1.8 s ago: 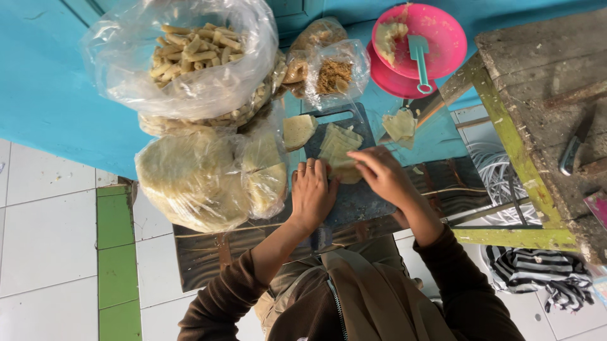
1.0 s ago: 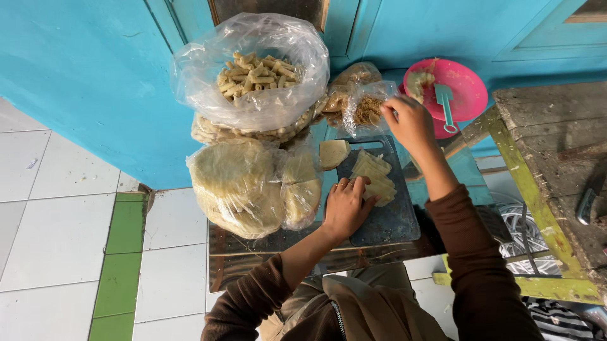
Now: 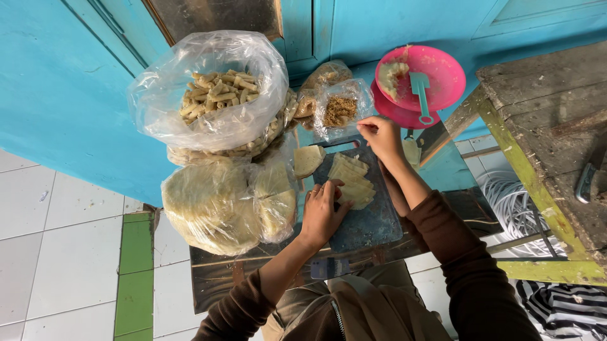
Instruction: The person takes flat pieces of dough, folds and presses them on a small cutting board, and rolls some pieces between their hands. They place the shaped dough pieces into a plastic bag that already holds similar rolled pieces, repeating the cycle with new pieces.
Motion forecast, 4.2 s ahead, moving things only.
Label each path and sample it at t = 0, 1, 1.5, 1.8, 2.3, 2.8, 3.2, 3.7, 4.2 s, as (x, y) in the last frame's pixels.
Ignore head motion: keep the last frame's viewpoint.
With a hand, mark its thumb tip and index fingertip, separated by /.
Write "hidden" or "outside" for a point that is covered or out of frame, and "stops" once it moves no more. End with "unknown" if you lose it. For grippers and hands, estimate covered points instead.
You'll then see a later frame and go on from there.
small clear plastic spoon: (345, 121) (365, 194) (368, 195) (370, 147) (346, 127) stops
left hand: (350, 204)/(341, 186) (358, 208)/(345, 184) (360, 210)/(347, 186) (360, 209)/(347, 185) (359, 213)/(352, 191) (354, 211)/(354, 206) (353, 213)/(356, 208) (357, 202)/(353, 198) (356, 206)/(358, 200)
right hand: (356, 125)/(356, 121) (391, 199)/(389, 190) (395, 198)/(394, 190) (400, 151)/(397, 147) (375, 183)/(382, 175) (376, 206)/(383, 198) (371, 210)/(371, 196) (368, 203)/(359, 188) (376, 198)/(375, 192)

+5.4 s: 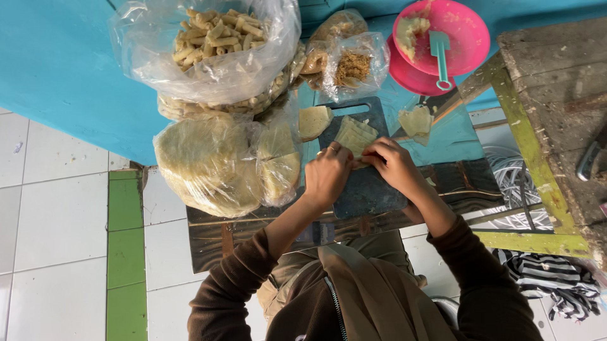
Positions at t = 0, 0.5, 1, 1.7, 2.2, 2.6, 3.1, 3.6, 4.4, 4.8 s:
small clear plastic spoon: (358, 85) (358, 85) (358, 85) (358, 85) (358, 85) (358, 85) (358, 85) (371, 56) (359, 80) (354, 82)
thin dough wrapper: (358, 161) (351, 158) (349, 176) (348, 189) (367, 153) (414, 113) (450, 29) hidden hidden hidden
left hand: (354, 162)/(347, 160) (342, 159)/(339, 156) (342, 174)/(334, 173) (337, 183)/(329, 179) (349, 183)/(339, 176) (364, 173)/(357, 170) (366, 157)/(360, 155) (358, 150)/(350, 148) (340, 163)/(330, 153) (339, 164)/(328, 150)
right hand: (366, 159)/(367, 154) (361, 155)/(360, 150) (358, 175)/(359, 170) (357, 203)/(355, 186) (381, 161)/(380, 152) (420, 124)/(425, 113) (446, 53)/(464, 50) (375, 56)/(378, 47) (371, 86)/(371, 80) (363, 86)/(364, 80)

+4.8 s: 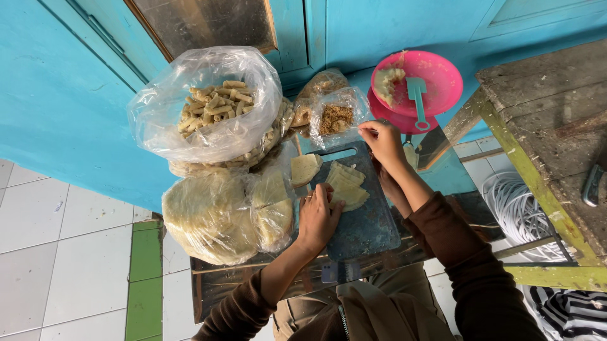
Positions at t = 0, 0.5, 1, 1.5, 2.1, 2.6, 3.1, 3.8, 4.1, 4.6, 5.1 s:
small clear plastic spoon: (347, 127) (363, 162) (366, 188) (366, 191) (351, 128) stops
left hand: (342, 203)/(330, 191) (351, 200)/(335, 183) (356, 200)/(337, 181) (359, 203)/(340, 182) (354, 206)/(344, 184) (347, 214)/(343, 200) (347, 206)/(346, 203) (347, 195)/(344, 192) (345, 192)/(343, 189) (352, 206)/(343, 195) (350, 208)/(342, 197)
right hand: (358, 129)/(359, 123) (386, 167)/(384, 160) (388, 192)/(387, 184) (389, 192)/(389, 182) (366, 150)/(373, 144) (367, 198)/(375, 194) (367, 196)/(375, 190) (358, 202)/(359, 194) (356, 192)/(361, 187) (359, 192)/(360, 186) (361, 208)/(362, 192)

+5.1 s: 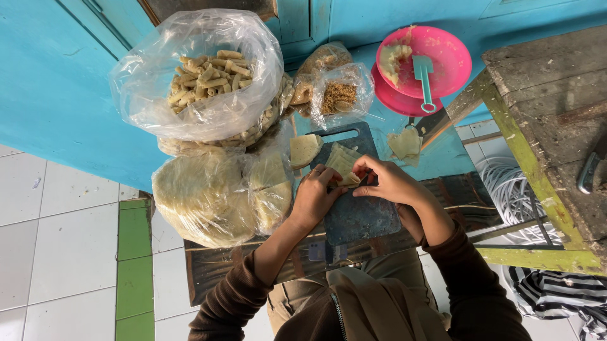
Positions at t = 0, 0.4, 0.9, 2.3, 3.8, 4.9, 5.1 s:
thin dough wrapper: (348, 180) (347, 181) (347, 179) (344, 173) (350, 152) hidden hidden
left hand: (345, 190)/(337, 179) (344, 187)/(338, 180) (341, 177)/(333, 178) (339, 171)/(333, 170) (339, 173)/(327, 164) (348, 162)/(341, 149) (344, 168)/(336, 155)
right hand: (356, 191)/(357, 174) (353, 177)/(354, 171) (352, 175)/(356, 171) (352, 170)/(354, 166) (362, 155)/(359, 147) (369, 88)/(376, 80) (363, 104)/(369, 92)

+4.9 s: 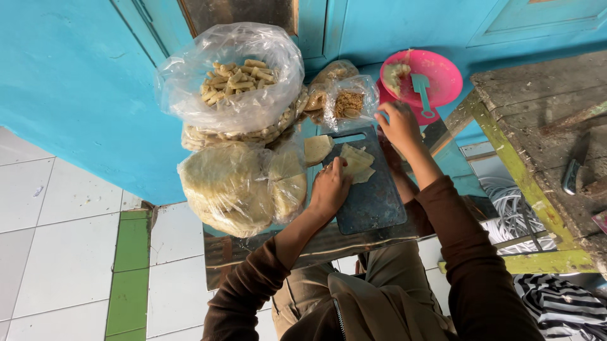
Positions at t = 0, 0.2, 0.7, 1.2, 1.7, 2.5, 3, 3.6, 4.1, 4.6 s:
small clear plastic spoon: (358, 115) (358, 115) (358, 115) (355, 116) (357, 129) (354, 164) (353, 166) (351, 132) (351, 121) (351, 121)
left hand: (350, 176)/(343, 164) (346, 181)/(338, 169) (338, 187)/(330, 175) (339, 187)/(329, 171) (339, 186)/(327, 168) (343, 191)/(327, 169) (343, 192)/(328, 170) (345, 189)/(328, 170) (331, 189)/(327, 172) (339, 198)/(329, 177)
right hand: (370, 109)/(376, 102) (364, 123)/(369, 113) (360, 122)/(361, 116) (361, 121)/(361, 116) (371, 130)/(368, 125) (369, 160)/(364, 155) (373, 159)/(367, 154) (372, 127)/(366, 124) (361, 139)/(364, 139) (357, 191)/(362, 182)

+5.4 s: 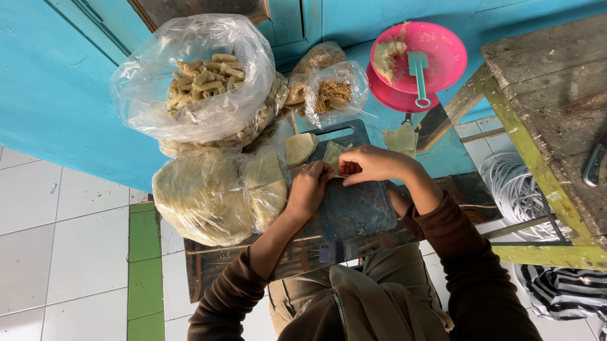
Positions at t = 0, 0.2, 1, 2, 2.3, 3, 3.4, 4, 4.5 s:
right hand: (345, 182)/(346, 173) (338, 172)/(340, 165) (343, 173)/(346, 170) (341, 174)/(345, 168) (345, 177)/(347, 172) (345, 175)/(348, 169) (345, 171)/(346, 166) (343, 164)/(343, 161) (347, 169)/(338, 161)

